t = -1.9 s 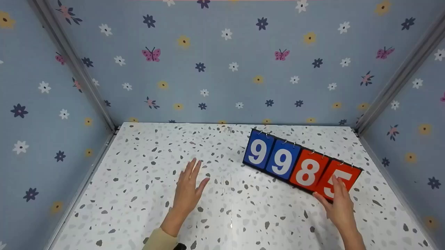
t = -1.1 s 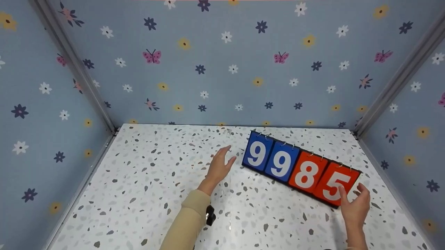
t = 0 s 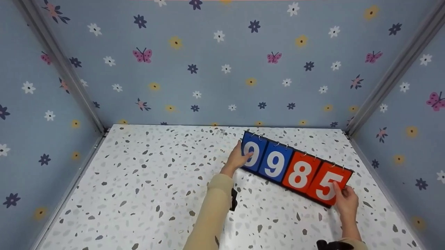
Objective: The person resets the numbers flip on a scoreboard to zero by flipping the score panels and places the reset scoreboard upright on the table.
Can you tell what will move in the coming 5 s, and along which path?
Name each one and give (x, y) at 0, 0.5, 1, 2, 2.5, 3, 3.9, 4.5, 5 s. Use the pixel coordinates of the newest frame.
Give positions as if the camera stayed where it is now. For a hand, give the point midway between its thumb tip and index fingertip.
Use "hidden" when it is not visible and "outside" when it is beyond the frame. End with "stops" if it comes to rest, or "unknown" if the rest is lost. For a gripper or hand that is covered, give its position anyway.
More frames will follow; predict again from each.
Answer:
flip scoreboard: (291, 168) (290, 169) (286, 171) (266, 175) (253, 178) (242, 182) (234, 189) stops
red number 5 card: (330, 184) (330, 185) (326, 184) (308, 181) (294, 181) (283, 182) (277, 189) stops
left hand: (240, 143) (239, 145) (235, 149) (214, 161) (199, 169) (187, 175) (178, 183) stops
right hand: (332, 179) (329, 180) (327, 179) (306, 176) (292, 176) (282, 177) (276, 183) (279, 184) (280, 187)

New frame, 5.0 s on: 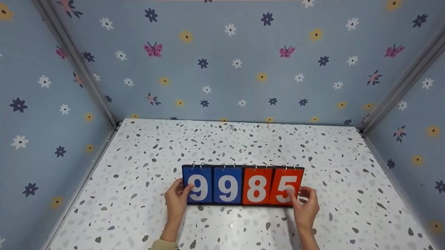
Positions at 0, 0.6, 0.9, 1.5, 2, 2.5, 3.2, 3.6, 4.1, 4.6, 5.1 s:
red number 5 card: (286, 187) (286, 188) (287, 190) (289, 195) (296, 193) (299, 182) (300, 156) (293, 145) (288, 147) hidden hidden
right hand: (289, 185) (287, 188) (291, 187) (293, 192) (305, 185) (308, 174) (305, 152) (299, 138) (294, 138) (302, 151) (302, 173)

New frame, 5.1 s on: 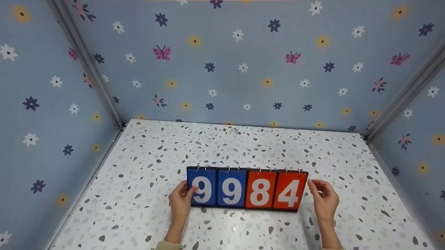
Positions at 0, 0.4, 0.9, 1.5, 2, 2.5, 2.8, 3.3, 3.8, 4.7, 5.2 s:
red number 4 card: (290, 191) (290, 191) (290, 191) (289, 191) (293, 195) (294, 197) (296, 193) (296, 170) (299, 150) (290, 169) hidden
right hand: (306, 178) (298, 186) (293, 190) (292, 192) (298, 192) (300, 194) (305, 192) (310, 170) (305, 146) (296, 151) (306, 168)

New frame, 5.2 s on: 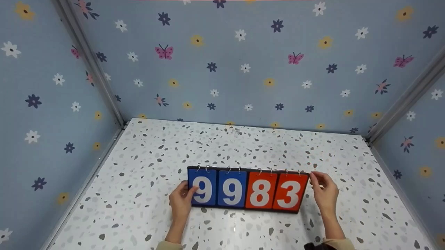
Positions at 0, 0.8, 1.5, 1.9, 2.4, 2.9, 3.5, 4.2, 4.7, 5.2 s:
red number 3 card: (291, 192) (289, 191) (291, 194) (294, 199) (301, 196) (301, 171) (300, 149) (291, 155) hidden hidden
right hand: (307, 170) (292, 191) (293, 194) (297, 194) (307, 194) (312, 173) (303, 145) (294, 146) (299, 155) (308, 174)

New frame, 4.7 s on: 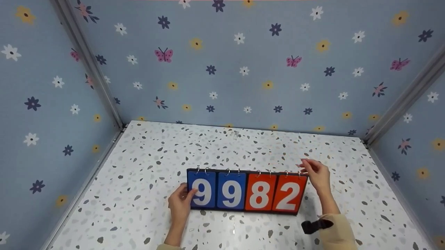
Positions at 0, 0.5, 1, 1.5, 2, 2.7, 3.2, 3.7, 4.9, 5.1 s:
red number 2 card: (289, 194) (289, 194) (289, 194) (288, 194) (289, 197) (296, 200) (305, 189) (303, 157) (289, 162) hidden
right hand: (298, 157) (307, 176) (297, 191) (289, 196) (292, 199) (304, 202) (311, 190) (309, 155) (293, 151) (297, 156)

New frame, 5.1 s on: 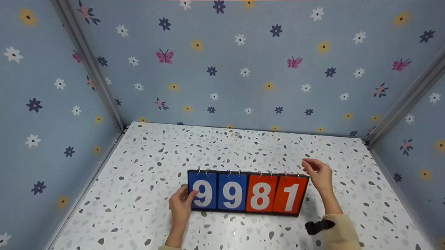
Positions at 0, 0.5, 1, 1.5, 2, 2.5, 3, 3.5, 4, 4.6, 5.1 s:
red number 1 card: (291, 195) (291, 195) (291, 195) (289, 196) (291, 200) (298, 203) (303, 196) (303, 175) (299, 154) (293, 153) hidden
right hand: (298, 157) (308, 176) (296, 190) (290, 197) (297, 198) (306, 201) (311, 195) (313, 173) (306, 148) (297, 146) (306, 153)

